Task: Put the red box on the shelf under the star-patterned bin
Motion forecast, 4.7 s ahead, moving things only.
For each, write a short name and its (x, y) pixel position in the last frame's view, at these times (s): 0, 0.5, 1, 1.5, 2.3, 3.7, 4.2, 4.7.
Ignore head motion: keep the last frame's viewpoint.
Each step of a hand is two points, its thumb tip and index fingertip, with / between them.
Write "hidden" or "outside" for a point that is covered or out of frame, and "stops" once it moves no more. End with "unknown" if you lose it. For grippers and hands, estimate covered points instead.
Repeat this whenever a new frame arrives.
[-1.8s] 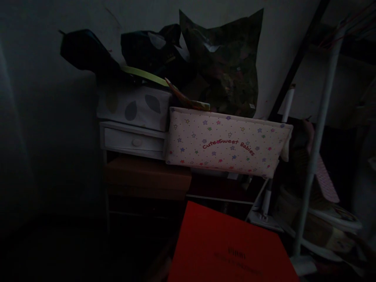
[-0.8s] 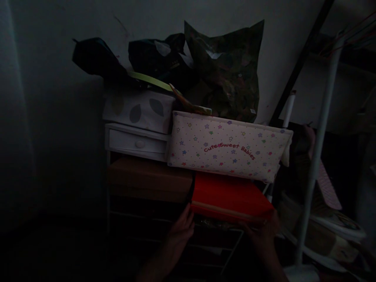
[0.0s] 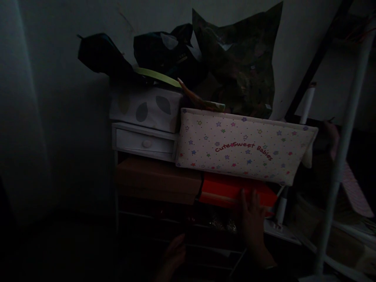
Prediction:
black shoe: hidden (190, 221) (190, 219) (189, 217) (189, 217) hidden (177, 216) (179, 216)
left hand: (184, 249)/(185, 237) (174, 224)/(175, 219) (179, 220)/(182, 206) (188, 216)/(187, 207) (186, 220)/(187, 208) (164, 208)/(162, 204) (179, 213)/(174, 204) (181, 214)/(177, 205)
right hand: (235, 207)/(244, 192) (193, 223)/(195, 212) (191, 215)/(192, 210) (194, 211)/(196, 201) (195, 210)/(197, 203) (168, 227)/(170, 208) (176, 218)/(181, 204) (180, 216)/(183, 205)

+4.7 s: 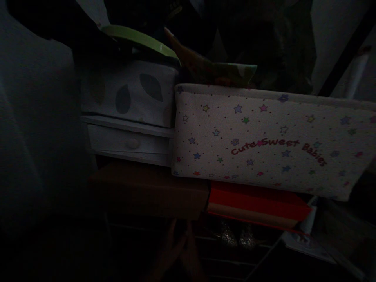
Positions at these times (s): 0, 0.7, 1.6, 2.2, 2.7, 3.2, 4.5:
glittery silver shoe: (228, 235) (228, 235) (228, 235) (226, 235) (225, 233) (225, 233) (216, 226)
left hand: (183, 230)/(178, 215) (182, 228)/(178, 216) (181, 226)/(177, 213) (175, 228)/(170, 214) (202, 260)/(209, 239) (204, 267)/(209, 232) (210, 262)/(208, 234)
right hand: (182, 233)/(186, 215) (180, 234)/(185, 216) (194, 232)/(202, 216) (225, 229)/(228, 223) (231, 238)/(234, 229) unknown

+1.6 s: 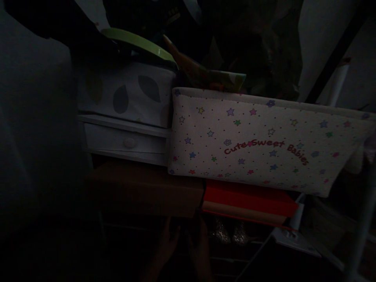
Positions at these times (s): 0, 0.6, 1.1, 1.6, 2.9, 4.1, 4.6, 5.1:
glittery silver shoe: (221, 232) (220, 232) (218, 230) (218, 230) (211, 224) (205, 221) stops
left hand: (176, 225)/(173, 212) (170, 226)/(166, 213) (197, 257)/(204, 236) (199, 263)/(203, 230) (204, 259)/(202, 231) (203, 260)/(201, 229) (197, 250)/(201, 229) (204, 260)/(208, 243)
right hand: (189, 230)/(197, 215) (219, 226)/(222, 221) (225, 235)/(227, 227) unknown

